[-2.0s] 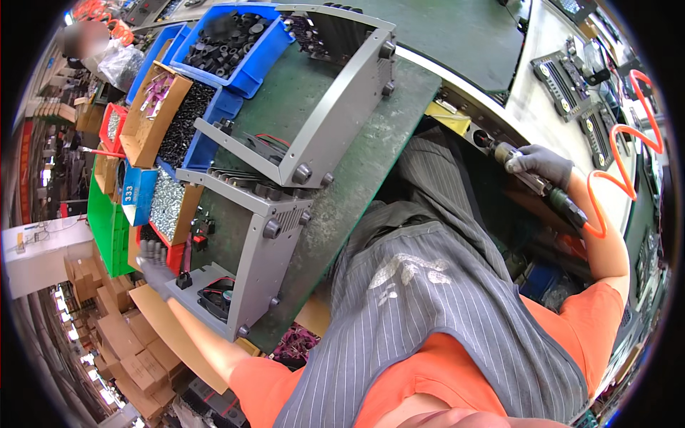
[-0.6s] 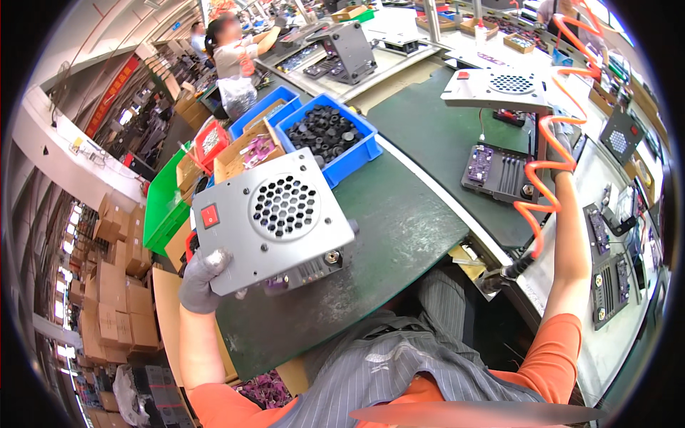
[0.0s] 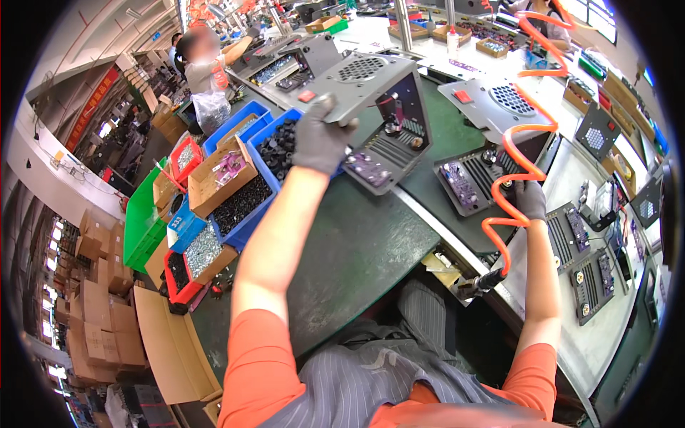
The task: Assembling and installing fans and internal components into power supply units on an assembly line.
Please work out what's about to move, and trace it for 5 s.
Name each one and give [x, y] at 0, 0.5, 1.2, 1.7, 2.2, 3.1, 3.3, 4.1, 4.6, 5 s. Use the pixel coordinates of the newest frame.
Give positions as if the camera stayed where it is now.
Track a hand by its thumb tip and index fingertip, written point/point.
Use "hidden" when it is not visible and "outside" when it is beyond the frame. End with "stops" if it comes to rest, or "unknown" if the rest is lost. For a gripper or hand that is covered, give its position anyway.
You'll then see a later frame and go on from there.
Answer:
gray metal chassis with fan and red switch: [503, 139] [350, 88] stops
gray metal chassis with fan and red switch: [377, 118] [320, 78] stops
green pallet board: [455, 150] [455, 150] [407, 142] [372, 101] stops
white pallet board: [583, 257] [583, 257] [583, 257] [583, 257] [577, 250] [564, 254] [554, 239] [505, 196] [476, 180] [468, 170]
black vented panel with purple circuit board: [567, 235] [567, 235] [567, 235] [567, 235] [567, 235] [567, 235] [567, 235] [459, 148] [443, 180] [445, 181]
black vented panel with purple circuit board: [592, 284] [592, 284] [592, 284] [592, 284] [592, 284] [592, 284] [592, 284] [509, 185] [489, 220] [494, 222]
left hand: [328, 97]/[331, 89] [376, 119]/[375, 119] [337, 230]/[332, 211] [331, 230]/[329, 211] [331, 228]/[328, 210] [326, 225]/[325, 210] [325, 226]/[324, 211] [468, 197]/[471, 178] [456, 228]/[459, 221] [324, 179]/[327, 166]
right hand: [518, 177]/[523, 180] [511, 257]/[508, 222] [440, 199]/[450, 179] [484, 202]/[476, 192] [496, 241]/[487, 238] [476, 232]/[472, 228] [511, 251]/[507, 249] [560, 282]/[562, 291] [543, 267]/[553, 273] [541, 243]/[545, 237]

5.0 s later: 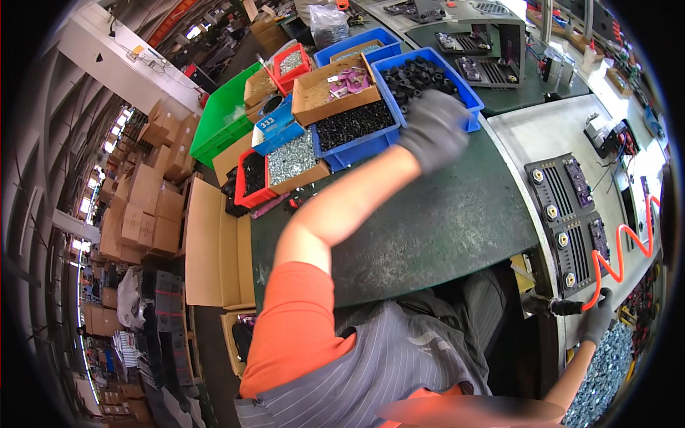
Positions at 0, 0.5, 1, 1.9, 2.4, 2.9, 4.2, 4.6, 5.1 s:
white pallet board: [573, 187] [579, 190] [584, 196] stops
pink-sleeved metal connector strip: hidden hidden hidden [307, 62] [462, 187] [513, 170] [558, 191] [562, 187] [563, 188]
pink-sleeved metal connector strip: hidden hidden hidden [307, 62] [463, 189] [456, 189] stops
left hand: [455, 131]/[460, 119] [363, 82]/[342, 87] [323, 74]/[321, 68] [315, 67]/[314, 69] [464, 199]/[460, 193] [505, 168]/[515, 150] [558, 190]/[559, 179] [562, 192]/[561, 181] [561, 191]/[562, 176]
right hand: [599, 294]/[604, 291] [600, 299]/[604, 295] [600, 301]/[605, 298] [598, 301]/[603, 296] [597, 305]/[598, 297] [601, 273]/[598, 262] [558, 206]/[560, 198] [554, 210]/[556, 204] [558, 203]/[563, 203]

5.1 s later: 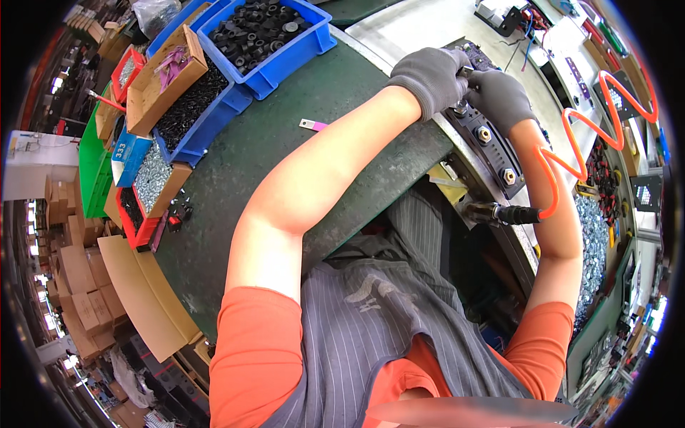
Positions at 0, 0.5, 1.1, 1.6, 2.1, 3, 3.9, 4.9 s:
pink-sleeved metal connector strip: [317, 126] [331, 131] [485, 146] [527, 155] [528, 158] [511, 117] stops
bare gray L-shaped metal chassis: hidden hidden hidden hidden hidden hidden [546, 411] [553, 399]
bare gray L-shaped metal chassis: hidden hidden hidden hidden hidden hidden [534, 418] [548, 403]
left hand: [465, 82]/[461, 64] [315, 122]/[312, 102] [481, 131]/[478, 117] [527, 161]/[512, 145] [529, 163]/[513, 143] [445, 129]/[445, 93] [421, 144]/[431, 96] [407, 139]/[422, 93]
right hand: [464, 95]/[471, 93] [464, 105]/[474, 108] [546, 191]/[538, 170] [521, 184]/[518, 173] [516, 179]/[524, 168] [528, 180]/[537, 166] [584, 342]/[588, 347] [569, 391]/[573, 396]

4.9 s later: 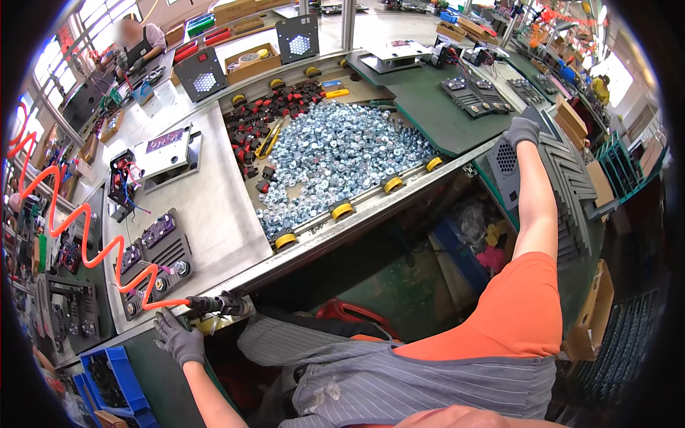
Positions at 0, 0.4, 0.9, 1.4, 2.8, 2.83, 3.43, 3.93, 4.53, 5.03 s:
bare gray L-shaped metal chassis: [512, 160] [508, 155] [466, 123] [204, 379] [218, 419] stops
bare gray L-shaped metal chassis: [516, 167] [512, 161] [473, 119] [197, 374] [180, 377] [178, 381] stops
handful of black rubber feet: hidden hidden hidden hidden hidden hidden hidden [116, 381] [111, 375] [194, 424]
left hand: [192, 330]/[160, 307] [193, 331]/[162, 309] [196, 330]/[164, 306] [172, 395]/[170, 358] outside/[242, 419] outside/[242, 420] outside/[241, 421] outside/[238, 422] unknown
right hand: [507, 135]/[515, 125] [501, 124]/[506, 126] [504, 95]/[492, 91] [303, 345]/[284, 332] [166, 366]/[150, 351] [158, 371]/[141, 355] [135, 390]/[115, 368] [128, 386]/[112, 368] [110, 371]/[107, 366] [199, 415]/[194, 420]

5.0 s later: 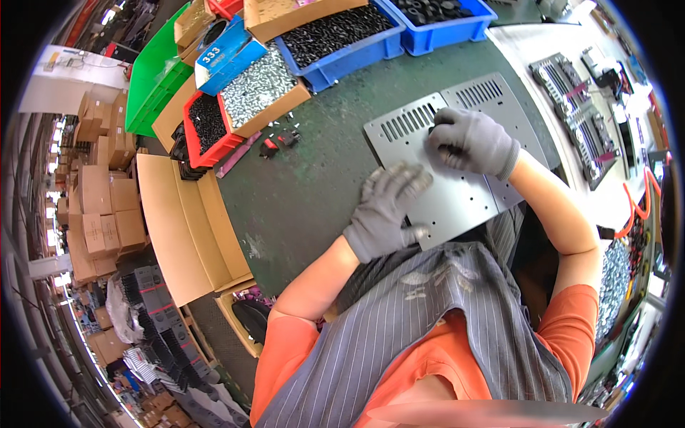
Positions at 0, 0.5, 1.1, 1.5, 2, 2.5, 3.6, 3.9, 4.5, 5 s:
pneumatic screwdriver with orange coiled hose: [603, 232] [603, 232] [603, 232] [603, 232] [603, 232] [603, 232] [574, 220] [628, 254] [548, 222] [541, 250]
handful of black rubber feet: [447, 150] [461, 151] [450, 154] [449, 154] [439, 150] stops
handful of small silver screws: hidden hidden hidden hidden hidden hidden [237, 86] [247, 88] [420, 221] [435, 217]
left hand: [428, 234]/[425, 176] [452, 178]/[452, 117] [429, 161]/[434, 138] [434, 147]/[446, 124] [406, 114]/[403, 85] [259, 79]/[247, 68] [234, 71]/[236, 67] [238, 71]/[242, 64] [414, 194]/[434, 197] [425, 192]/[446, 194]
right hand: [447, 151]/[436, 139] [474, 166]/[479, 120] [491, 149]/[491, 135] [491, 153]/[482, 139] [460, 30]/[456, 21] [534, 215]/[513, 204] [560, 222]/[567, 207] [636, 261]/[649, 225] [546, 229]/[581, 183] [535, 265]/[567, 234]

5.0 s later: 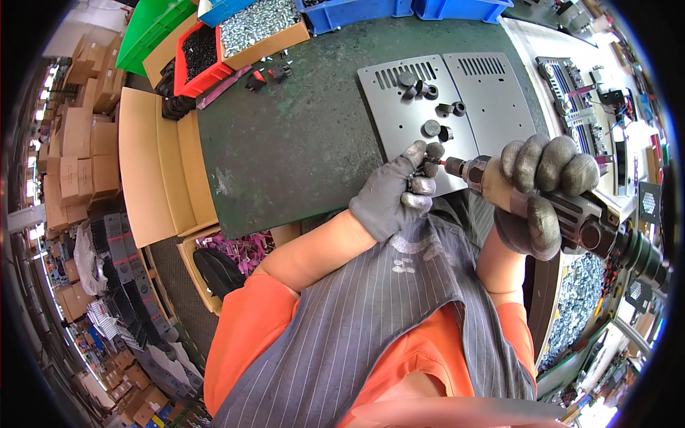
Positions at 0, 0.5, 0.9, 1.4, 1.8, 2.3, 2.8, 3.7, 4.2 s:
pneumatic screwdriver with orange coiled hose: [541, 201] [555, 158] [557, 135] [513, 50] outside outside [514, 71] [556, 150] [569, 153]
round black rubber foot: [407, 79] [407, 79] [407, 77] [363, 75] [372, 82] stops
handful of small silver screws: [420, 171] [403, 167] hidden hidden hidden hidden [365, 120] [417, 148] [436, 153]
left hand: [413, 143]/[434, 149] [407, 133]/[430, 139] [402, 81]/[398, 70] [369, 82]/[364, 65] [382, 91]/[377, 73] [382, 88]/[376, 75] [366, 91]/[384, 83] [415, 112]/[440, 130] [441, 116]/[460, 130]
right hand: [534, 216]/[568, 191] [583, 157]/[583, 125] [572, 129]/[569, 89] [508, 39]/[507, 7] [384, 3]/outside [345, 13]/outside [521, 73]/[522, 11] [563, 169]/[588, 118] [591, 170]/[603, 123]

